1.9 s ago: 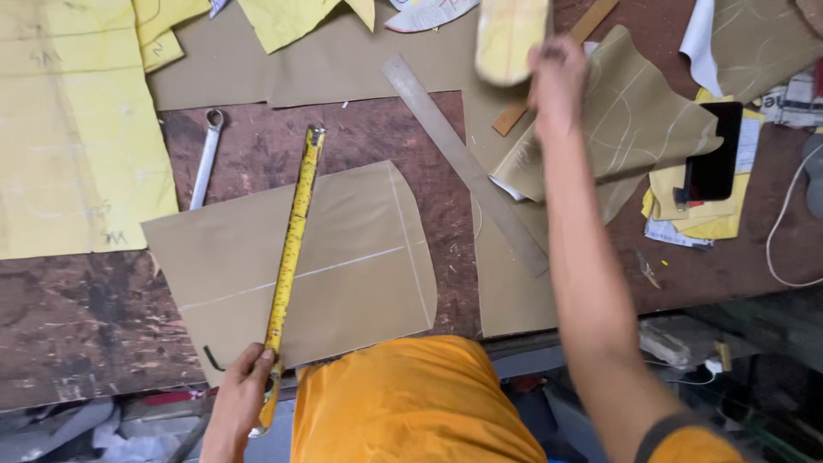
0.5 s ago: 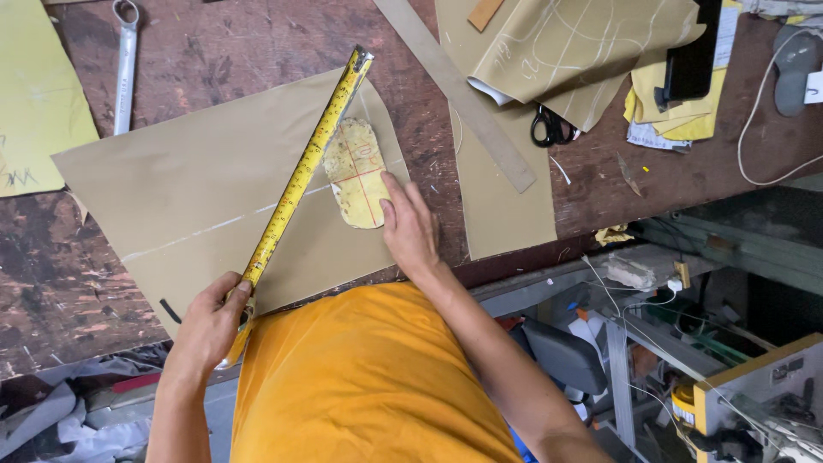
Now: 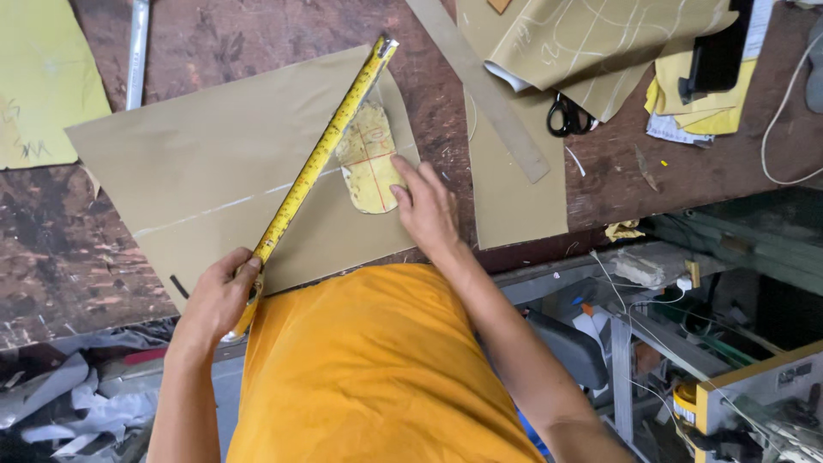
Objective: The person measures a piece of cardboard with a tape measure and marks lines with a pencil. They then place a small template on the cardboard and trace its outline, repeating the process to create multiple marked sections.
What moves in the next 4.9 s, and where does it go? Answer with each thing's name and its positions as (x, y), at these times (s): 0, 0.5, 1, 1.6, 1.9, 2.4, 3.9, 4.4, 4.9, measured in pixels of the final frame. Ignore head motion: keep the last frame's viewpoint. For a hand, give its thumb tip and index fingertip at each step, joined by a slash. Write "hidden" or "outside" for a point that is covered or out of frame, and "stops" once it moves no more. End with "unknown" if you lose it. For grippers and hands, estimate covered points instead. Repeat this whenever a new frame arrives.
yellow tape measure: (309, 180) (274, 204) (251, 197) (256, 194) (255, 194) (254, 195) (259, 194) stops
left hand: (254, 261)/(254, 267) (190, 247)/(188, 239) (153, 234)/(159, 223) (156, 230)/(163, 220) (156, 229)/(163, 217) (157, 229)/(163, 218) (162, 229)/(171, 219) stops
right hand: (393, 189)/(396, 157) (391, 193)/(400, 156) (389, 194)/(407, 169) stops

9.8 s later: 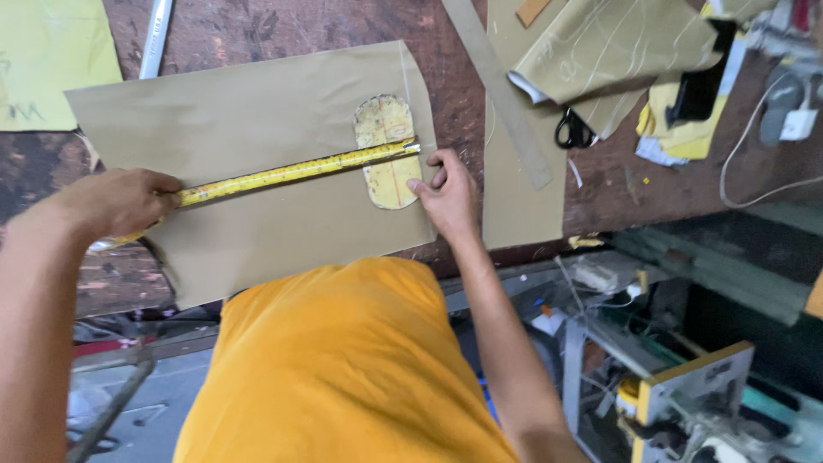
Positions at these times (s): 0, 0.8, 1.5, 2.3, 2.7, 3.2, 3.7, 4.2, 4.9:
yellow tape measure: (267, 177) (262, 176) (267, 175) (270, 177) (271, 176) (273, 177) (269, 178) (288, 192) (280, 222)
small rounded yellow template: (387, 152) (391, 149) (389, 149) (388, 150) (386, 149) (386, 151) (386, 152) (384, 155) (381, 169)
left hand: (170, 203)/(178, 192) (165, 193)/(170, 187) (171, 193)/(178, 185) (172, 196)/(182, 186) (171, 196)/(182, 188) (175, 197)/(183, 188) (173, 196)/(178, 187) (262, 197)/(262, 192) (277, 222)/(277, 222)

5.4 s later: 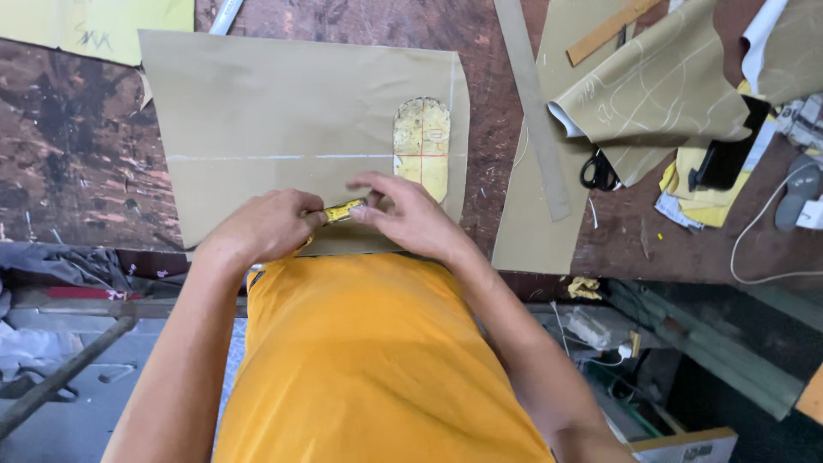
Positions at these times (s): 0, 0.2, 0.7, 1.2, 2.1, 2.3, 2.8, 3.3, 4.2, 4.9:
yellow tape measure: (327, 215) (335, 219) (350, 225) (348, 220) (324, 147) (328, 147) (356, 150) (371, 145) (377, 146) (346, 146)
small rounded yellow template: (422, 150) (422, 150) (422, 150) (422, 150) (405, 153) (427, 125) (521, 74) stops
left hand: (322, 218)/(321, 213) (330, 225)/(325, 216) (336, 232)/(331, 225) (330, 218)/(322, 217) (304, 151)/(297, 144) (310, 151)/(303, 151) (336, 149)/(336, 144) (355, 145)/(352, 141) (358, 144)/(359, 141) (324, 150)/(309, 149)
right hand: (361, 212)/(358, 186) (384, 198)/(381, 197) (421, 196)/(418, 195) (437, 167)/(440, 145) (424, 133)/(432, 104) (463, 109)/(473, 97) (543, 115)/(569, 90) (473, 167)/(488, 140) (476, 158)/(485, 137) (431, 142)/(434, 135)

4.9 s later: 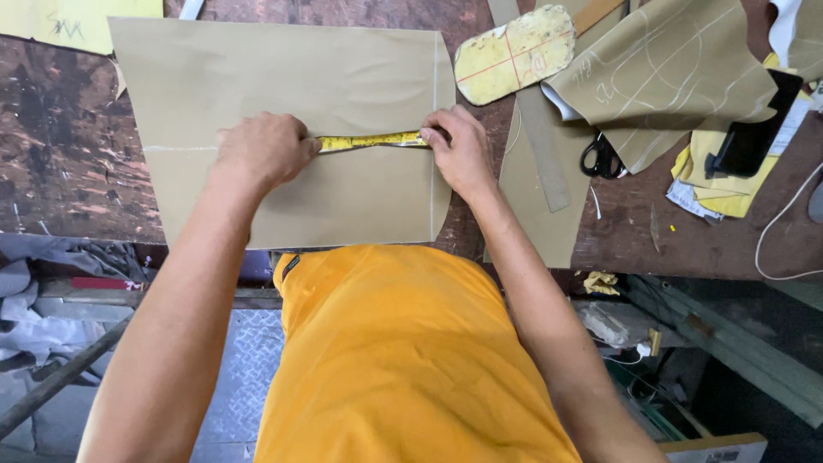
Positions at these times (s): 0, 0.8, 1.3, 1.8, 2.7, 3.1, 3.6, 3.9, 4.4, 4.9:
yellow tape measure: (337, 143) (338, 143) (342, 143) (353, 140) (357, 140) (360, 142) (359, 137) (359, 138) (293, 134) (272, 161)
short pencil stub: hidden hidden hidden (462, 227) (377, 156) (373, 153) (368, 151) (397, 165) (439, 187) (413, 193)
left hand: (315, 148)/(301, 147) (313, 144)/(299, 150) (316, 144)/(299, 149) (325, 145)/(307, 144) (307, 148)/(304, 144) (310, 147)/(306, 142) (311, 146)/(309, 138) (312, 142)/(310, 137) (255, 144)/(243, 144) (239, 157)/(231, 150)
right hand: (424, 135)/(428, 128) (430, 134)/(432, 124) (445, 129)/(444, 123) (458, 226)/(451, 224) (376, 159)/(376, 149) (376, 159)/(373, 147) (374, 163)/(371, 153) (371, 165)/(368, 157) (445, 187)/(442, 182) (422, 186)/(419, 183)

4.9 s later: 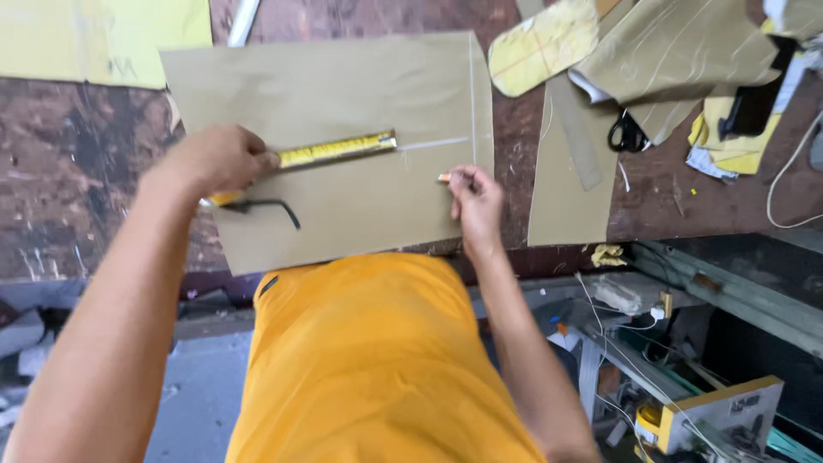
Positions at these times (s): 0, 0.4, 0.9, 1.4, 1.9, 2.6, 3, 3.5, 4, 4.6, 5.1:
yellow tape measure: (306, 156) (311, 145) stops
short pencil stub: (446, 177) (440, 171) (312, 163) (302, 157) (324, 151) (320, 168) (320, 152) (336, 169) (328, 188) (326, 180) (341, 177)
left hand: (276, 154)/(264, 148) (277, 152)/(267, 148) (267, 150)/(254, 144) (256, 148)/(254, 142) (260, 147)/(253, 140) (263, 148)/(253, 142) stops
right hand: (455, 170)/(451, 167) (442, 172)/(441, 167) (318, 167)/(313, 157) (310, 165)/(306, 155) (330, 158)/(328, 147) (324, 173)/(321, 168) (327, 158)/(322, 148) (341, 169)/(343, 164) (330, 187)/(335, 181) (332, 178)/(330, 177) (347, 177)/(345, 175)

